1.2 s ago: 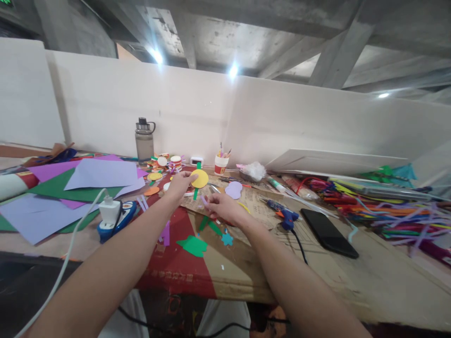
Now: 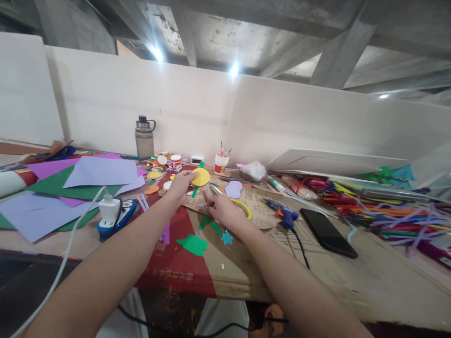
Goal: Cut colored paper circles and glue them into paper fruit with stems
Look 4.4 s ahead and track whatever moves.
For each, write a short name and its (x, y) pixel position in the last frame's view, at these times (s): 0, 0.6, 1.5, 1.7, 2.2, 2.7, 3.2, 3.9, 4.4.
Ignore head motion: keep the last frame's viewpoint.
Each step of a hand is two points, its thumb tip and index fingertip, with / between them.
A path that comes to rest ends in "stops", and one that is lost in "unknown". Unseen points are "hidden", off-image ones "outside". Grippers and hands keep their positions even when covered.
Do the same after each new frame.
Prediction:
yellow paper fruit with green stem: (200, 177) (203, 179) (204, 179) (204, 179) (205, 180) (208, 182) (211, 182) (200, 176) (201, 178)
left hand: (201, 173)/(197, 174) (204, 174)/(200, 176) (205, 174)/(201, 176) (206, 176)/(202, 177) (207, 177)/(202, 177) (210, 178)/(206, 178) (211, 179)/(210, 177) (202, 169)/(201, 171) (204, 171)/(201, 173)
right hand: (208, 208)/(208, 211) (210, 200)/(209, 204) (211, 204)/(211, 205) (210, 206)/(209, 203) (212, 204)/(212, 198) (209, 197)/(212, 196) (217, 194)/(214, 194) (210, 196)/(210, 200) (211, 198)/(209, 200)

